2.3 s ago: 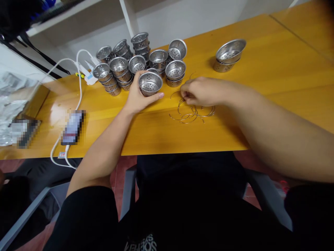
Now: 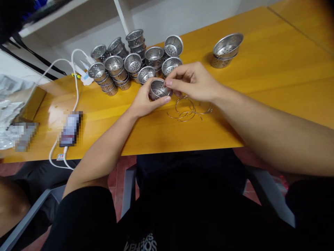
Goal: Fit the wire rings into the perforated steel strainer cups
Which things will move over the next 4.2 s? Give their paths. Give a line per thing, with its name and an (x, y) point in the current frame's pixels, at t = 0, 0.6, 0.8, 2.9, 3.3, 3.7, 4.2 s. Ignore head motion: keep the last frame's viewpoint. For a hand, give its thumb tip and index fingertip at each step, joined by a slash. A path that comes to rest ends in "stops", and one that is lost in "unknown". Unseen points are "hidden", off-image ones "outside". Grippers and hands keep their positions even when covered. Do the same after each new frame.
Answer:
perforated steel strainer cup: (160, 90) (160, 90) (160, 90) (143, 69) stops
left hand: (166, 105)/(164, 83) (168, 106)/(164, 82) (168, 106)/(164, 82) (148, 79)/(136, 60) (149, 81)/(138, 63) (148, 79)/(142, 72) (159, 90)/(154, 92)
right hand: (159, 86)/(166, 88) (156, 96)/(169, 91) (156, 96)/(169, 91) (163, 81)/(166, 76) (163, 83)/(167, 80) (195, 61)/(193, 52) unknown

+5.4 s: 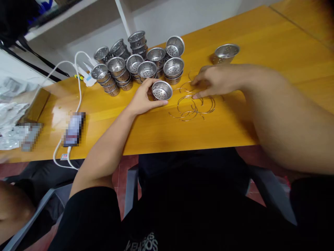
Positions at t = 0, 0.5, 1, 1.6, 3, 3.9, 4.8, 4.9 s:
thin wire ring: (186, 86) (186, 88) (184, 83) (182, 87) (178, 73) (172, 78) (168, 82) (168, 84)
left hand: (167, 106)/(161, 83) (167, 106)/(162, 85) (166, 107)/(160, 84) (165, 107)/(160, 83) (169, 104)/(161, 77) (171, 103)/(163, 78) stops
right hand: (191, 95)/(191, 86) (195, 94)/(196, 96) (194, 87)/(193, 84) (188, 89)/(186, 89) (168, 74)/(167, 71) (166, 85)/(171, 83) (163, 88)/(168, 83) (162, 85)/(168, 83)

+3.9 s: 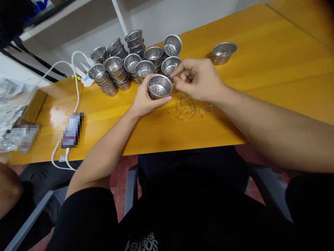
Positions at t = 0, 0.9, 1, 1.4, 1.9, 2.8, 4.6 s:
perforated steel strainer cup: (160, 87) (161, 87) (162, 87) (160, 86) (161, 87) (159, 84) (93, 70)
thin wire ring: (170, 77) (166, 82) (166, 83) (163, 88) (163, 88) hidden hidden
left hand: (169, 103)/(161, 78) (172, 102)/(162, 78) (170, 101)/(162, 78) (167, 103)/(163, 77) (170, 100)/(164, 77) (166, 98)/(160, 72) (117, 88)/(100, 66)
right hand: (164, 84)/(170, 83) (161, 87)/(166, 82) (160, 84)/(166, 83) (164, 92)/(172, 84) (159, 93)/(171, 85) (165, 92)/(166, 88) (180, 70)/(174, 69)

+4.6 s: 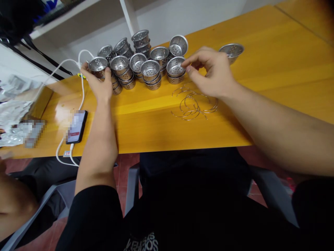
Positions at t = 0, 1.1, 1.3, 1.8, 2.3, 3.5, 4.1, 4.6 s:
perforated steel strainer cup: (232, 52) (212, 43) (176, 80) (169, 86) (167, 85) (159, 82) (160, 83) (165, 85)
thin wire ring: hidden hidden hidden hidden hidden (196, 74) (182, 77) (175, 76)
left hand: (122, 87)/(106, 65) (165, 93)/(163, 82) (171, 101)/(164, 67) (170, 105)/(163, 69) (166, 101)/(159, 69) (164, 99)/(158, 71) (165, 98)/(160, 72) (170, 103)/(163, 75)
right hand: (185, 69)/(179, 69) (201, 63)/(212, 18) (176, 94)/(169, 46) (174, 96)/(168, 70) unknown

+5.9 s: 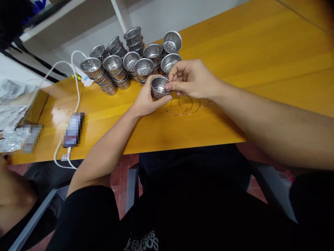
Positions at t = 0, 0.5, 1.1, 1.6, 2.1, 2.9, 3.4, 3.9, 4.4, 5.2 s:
perforated steel strainer cup: (160, 87) (159, 87) (158, 87) (155, 86) (173, 47) (171, 58) stops
stack of steel strainer cups: (136, 45) (136, 45) (136, 45) (136, 45) (136, 45) (136, 45) (136, 45) (137, 44) (154, 33) (200, 45)
perforated steel strainer cup: (133, 33) (133, 33) (133, 33) (133, 33) (133, 33) (133, 33) (133, 33) (135, 30) (153, 17) (208, 13)
left hand: (167, 103)/(163, 79) (166, 103)/(162, 80) (164, 101)/(159, 79) (162, 100)/(157, 76) (163, 94)/(158, 76) (166, 96)/(161, 84) (133, 49)/(134, 37) (131, 47)/(132, 36) (145, 37)/(150, 25) (198, 37)/(198, 17)
right hand: (156, 93)/(171, 82) (156, 94)/(168, 85) (162, 91)/(166, 83) (167, 101)/(162, 93) (175, 61)/(176, 58) (179, 67)/(175, 54) (176, 60)/(181, 50) (178, 52)/(180, 43) (181, 44)/(182, 27) (208, 28)/(219, 14)

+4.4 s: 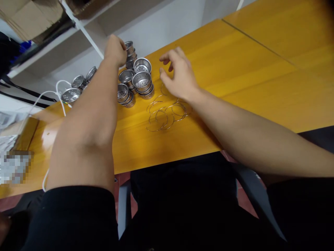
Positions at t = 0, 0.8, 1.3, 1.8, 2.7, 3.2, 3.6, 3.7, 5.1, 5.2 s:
stack of steel strainer cups: (131, 59) (167, 69) (172, 75) (173, 73) (176, 67) stops
perforated steel strainer cup: (128, 47) (169, 45) (177, 49) (171, 39) (166, 83) (169, 87) (174, 95) stops
perforated steel strainer cup: hidden (168, 55) (177, 60) (173, 54) (143, 103) (147, 107) (148, 107) (148, 107) (149, 102) (149, 102)
left hand: (125, 62)/(127, 53) (167, 61)/(161, 49) (168, 70)/(172, 36) (178, 65)/(165, 47) (152, 114)/(143, 95) (152, 119)/(146, 98) (152, 120)/(147, 98) (152, 120)/(147, 98) (158, 114)/(149, 91) (157, 113)/(148, 90)
right hand: (150, 72)/(149, 58) (174, 54)/(180, 42) (163, 74)/(174, 37) unknown

